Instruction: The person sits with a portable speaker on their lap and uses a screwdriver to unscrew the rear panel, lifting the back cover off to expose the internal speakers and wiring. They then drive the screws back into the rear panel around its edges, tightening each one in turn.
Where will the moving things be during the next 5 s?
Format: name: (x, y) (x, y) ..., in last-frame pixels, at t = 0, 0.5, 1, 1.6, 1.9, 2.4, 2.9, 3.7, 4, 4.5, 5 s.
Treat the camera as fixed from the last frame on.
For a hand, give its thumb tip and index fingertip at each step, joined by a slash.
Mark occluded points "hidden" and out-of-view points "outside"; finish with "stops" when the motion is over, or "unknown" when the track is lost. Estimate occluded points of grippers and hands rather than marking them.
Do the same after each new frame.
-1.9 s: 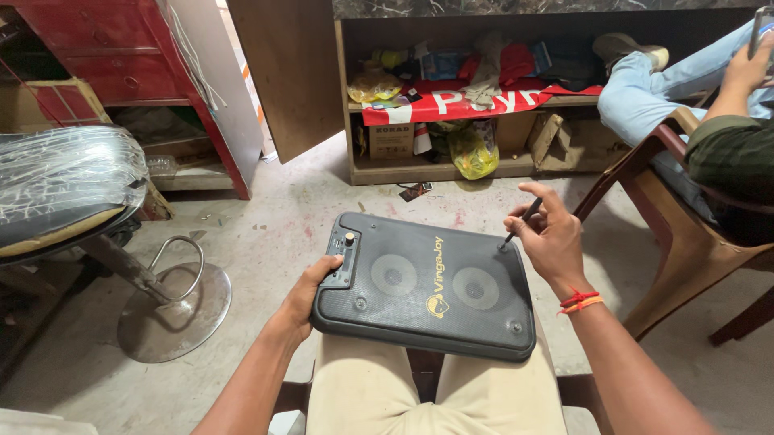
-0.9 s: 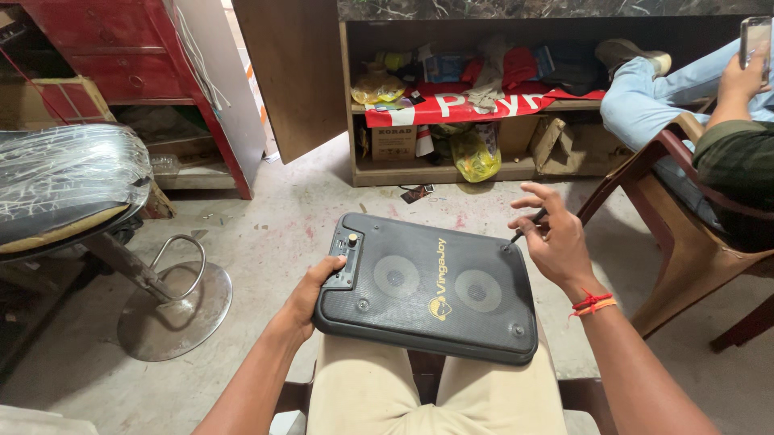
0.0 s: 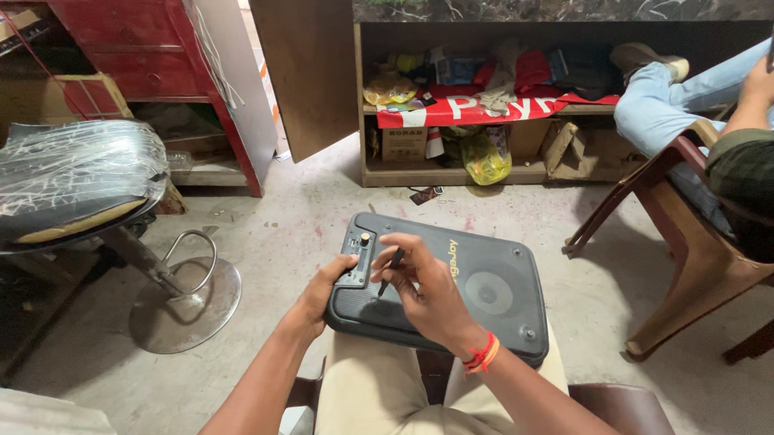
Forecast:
black screwdriver: (389, 272) (388, 275) (385, 278) (387, 273) (387, 273) (385, 277) (384, 286) (385, 278) (382, 285) (383, 290) (385, 280)
right hand: (391, 274)/(387, 239) (386, 278)/(382, 248) (377, 271)/(381, 262) (377, 274)/(386, 269) (380, 273)/(381, 267) (377, 279)/(376, 273) (394, 288)/(382, 289) (380, 280)/(386, 272) (377, 282)/(382, 276) (393, 289)/(382, 285) (384, 278)/(381, 249)

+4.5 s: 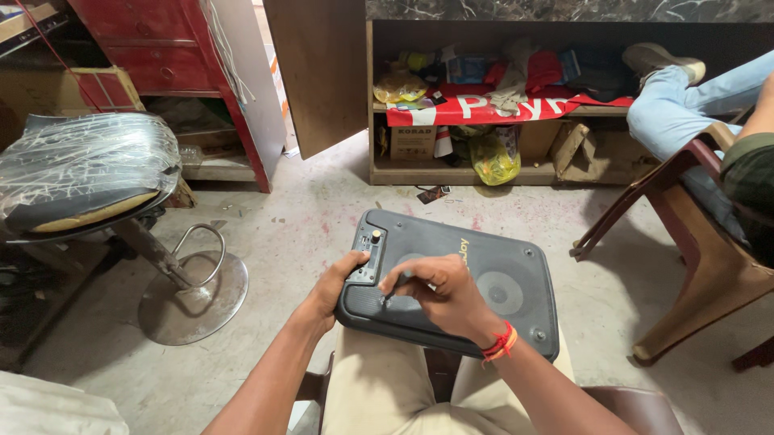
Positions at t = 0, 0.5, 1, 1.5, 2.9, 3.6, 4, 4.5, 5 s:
black screwdriver: (391, 288) (393, 278) (397, 273) (393, 284) stops
right hand: (401, 287)/(390, 282) (392, 275)/(390, 246) (397, 266)/(398, 260) (402, 281)/(391, 276) (388, 279)/(389, 272) (385, 285)/(382, 275) (384, 279)/(390, 260) (387, 277)/(393, 268) (399, 278)/(391, 270)

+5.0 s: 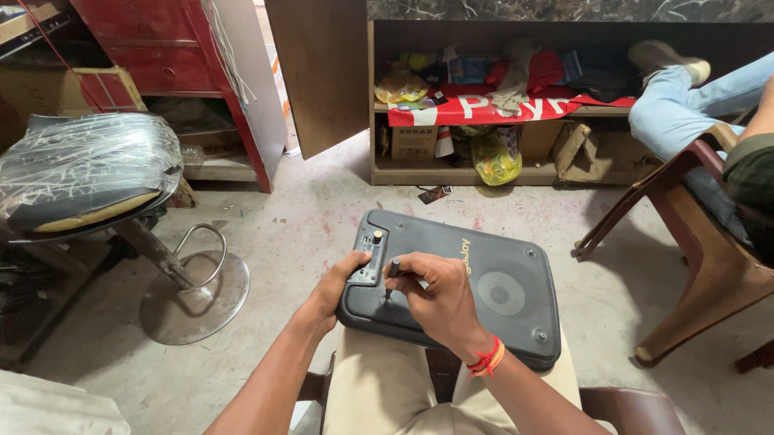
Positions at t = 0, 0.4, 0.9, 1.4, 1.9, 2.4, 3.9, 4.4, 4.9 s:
right hand: (400, 280)/(392, 271) (404, 287)/(390, 278) (382, 294)/(397, 255) (398, 289)/(411, 254) (391, 272)/(414, 259) (395, 270)/(408, 266) (391, 272)/(402, 261) (403, 277)/(406, 267) (383, 291)/(393, 275)

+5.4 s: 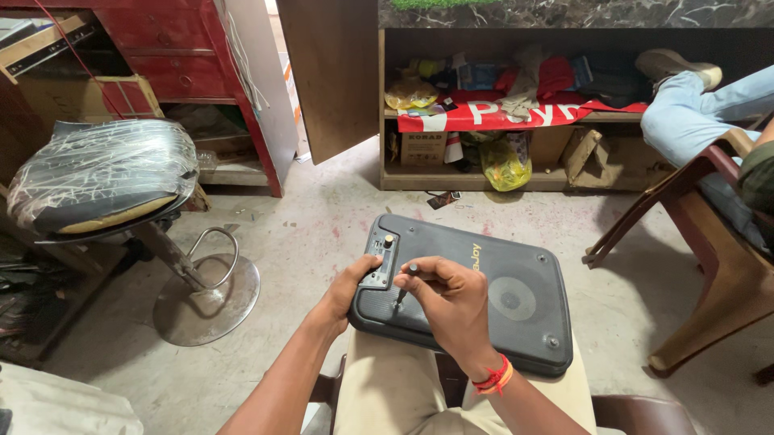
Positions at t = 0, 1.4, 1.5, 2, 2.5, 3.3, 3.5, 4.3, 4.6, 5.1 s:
black screwdriver: (404, 288) (404, 289) (403, 287) (399, 289) (391, 296) (402, 287) stops
right hand: (401, 278)/(404, 272) (396, 278)/(410, 266) (398, 277)/(409, 266) (400, 286)/(397, 274) (386, 299)/(390, 281) (392, 279)/(406, 263) (392, 279)/(406, 264) (393, 278)/(407, 270) (395, 289)/(406, 280) (397, 282)/(406, 269)

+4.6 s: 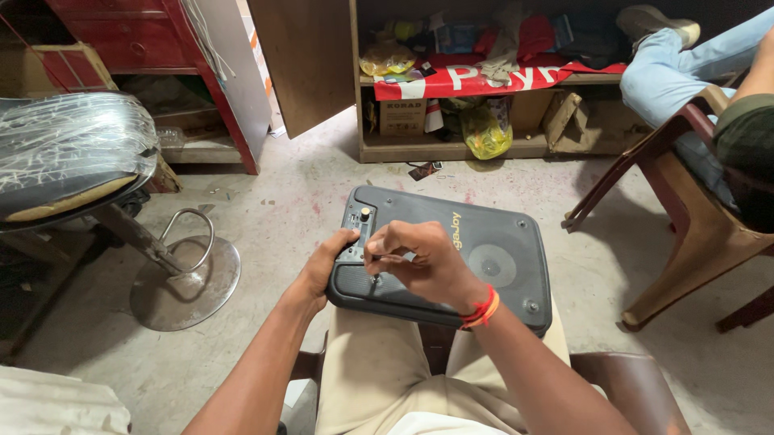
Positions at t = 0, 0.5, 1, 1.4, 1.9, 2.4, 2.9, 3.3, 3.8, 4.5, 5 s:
right hand: (374, 260)/(384, 251) (376, 253)/(384, 239) (384, 250)/(381, 248) (387, 252)/(377, 244) (379, 248)/(393, 234) (392, 254)/(384, 244) (381, 244)/(397, 229) (387, 245)/(397, 225) (393, 245)/(397, 231) (392, 252)/(388, 238) (379, 256)/(392, 233)

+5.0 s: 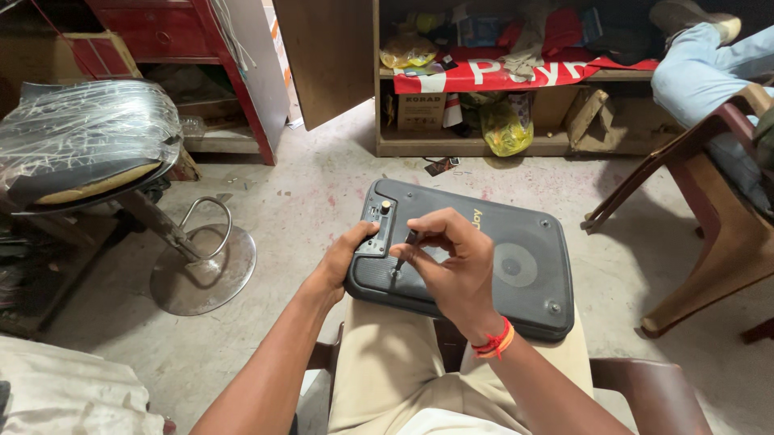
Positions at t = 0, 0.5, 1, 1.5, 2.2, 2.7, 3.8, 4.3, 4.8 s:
black screwdriver: (404, 253) (406, 251) (404, 254) (406, 249) (408, 248) (461, 218) (613, 167) (620, 168) (622, 172)
right hand: (397, 249)/(412, 226) (415, 243)/(417, 224) (409, 251)/(415, 228) (414, 244)/(408, 221) (415, 244)/(413, 218) (464, 202)/(480, 176) (561, 172)/(592, 212) (593, 190)/(572, 203) (595, 194)/(576, 203)

